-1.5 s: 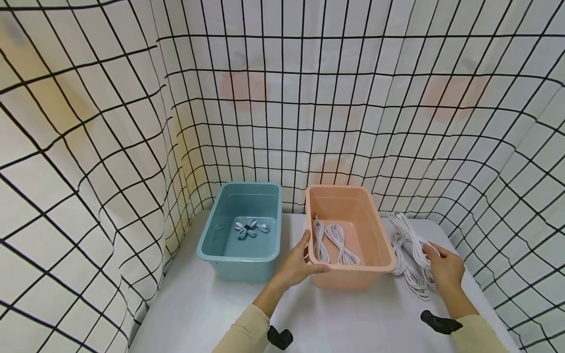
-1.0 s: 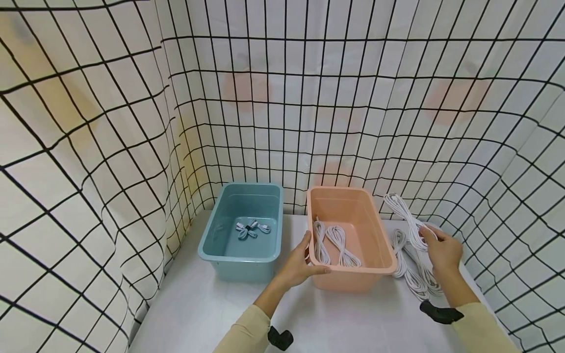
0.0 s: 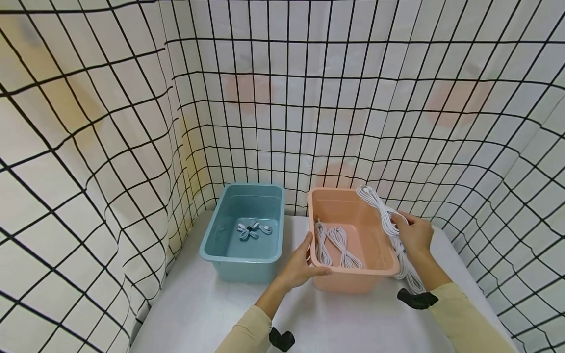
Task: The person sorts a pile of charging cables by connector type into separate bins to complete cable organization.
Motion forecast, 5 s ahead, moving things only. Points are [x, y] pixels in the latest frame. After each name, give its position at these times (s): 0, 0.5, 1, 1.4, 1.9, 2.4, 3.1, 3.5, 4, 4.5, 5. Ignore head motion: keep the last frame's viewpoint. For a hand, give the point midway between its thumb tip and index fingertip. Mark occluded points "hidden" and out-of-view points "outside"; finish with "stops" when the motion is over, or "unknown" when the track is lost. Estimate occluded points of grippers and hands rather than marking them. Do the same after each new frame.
coiled white cable: [380, 208] [364, 220] [348, 244] stops
right hand: [398, 211] [387, 210] [392, 212] [398, 215] [405, 218] [412, 228] [415, 248] [409, 260] [408, 265] [417, 263] [424, 258]

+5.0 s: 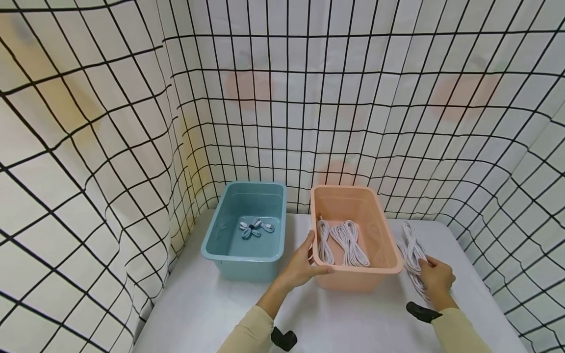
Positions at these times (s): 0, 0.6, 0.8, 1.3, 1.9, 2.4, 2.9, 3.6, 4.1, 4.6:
coiled white cable: [413, 248] [420, 241] [422, 237] [422, 229] [418, 216] [401, 206] [380, 207] [359, 210] [337, 237] [337, 237]
right hand: [428, 256] [436, 247] [438, 244] [439, 238] [435, 226] [418, 214] [396, 213] [375, 214] [353, 211] [358, 213]

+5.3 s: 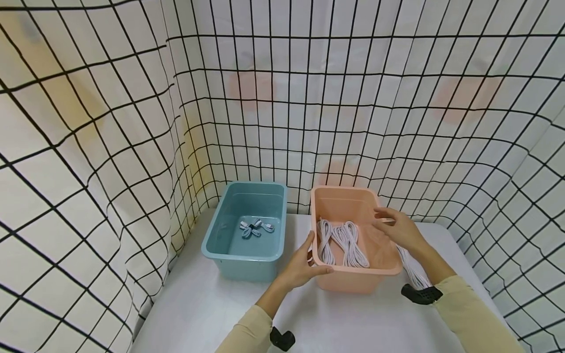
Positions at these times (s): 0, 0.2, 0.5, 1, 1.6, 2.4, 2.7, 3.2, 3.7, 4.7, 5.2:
coiled white cable: [411, 269] [411, 269] [411, 269] [411, 269] [411, 269] [411, 269] [411, 270] [411, 267] [415, 260] [414, 241] [414, 227]
right hand: [376, 214] [379, 214] [387, 215] [405, 222] [418, 242] unknown

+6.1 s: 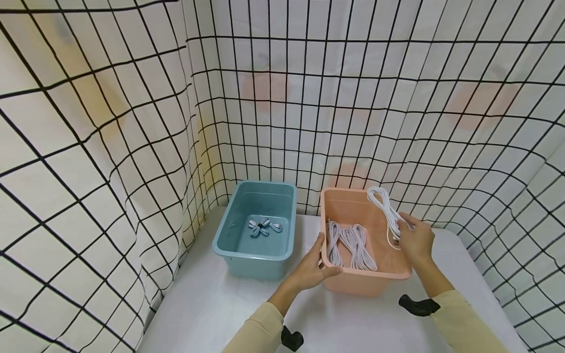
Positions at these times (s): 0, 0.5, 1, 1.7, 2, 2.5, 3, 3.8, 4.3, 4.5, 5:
coiled white cable: [388, 214] [343, 242] stops
right hand: [404, 215] [388, 211] [394, 212] [422, 222] [435, 231] [442, 241] [445, 249] [452, 286] [450, 288] [451, 289] [454, 282]

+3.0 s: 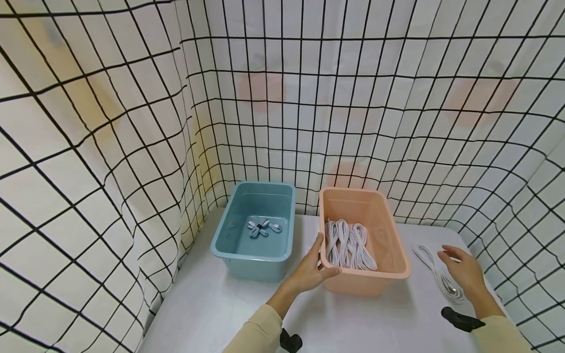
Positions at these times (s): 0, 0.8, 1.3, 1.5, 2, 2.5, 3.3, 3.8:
coiled white cable: [438, 274] [436, 272] [436, 273] [437, 275] [440, 269] [442, 256] [439, 230] [414, 216]
right hand: [445, 248] [453, 285] [451, 286] [452, 288] [455, 281] [456, 264] [452, 240] [429, 227]

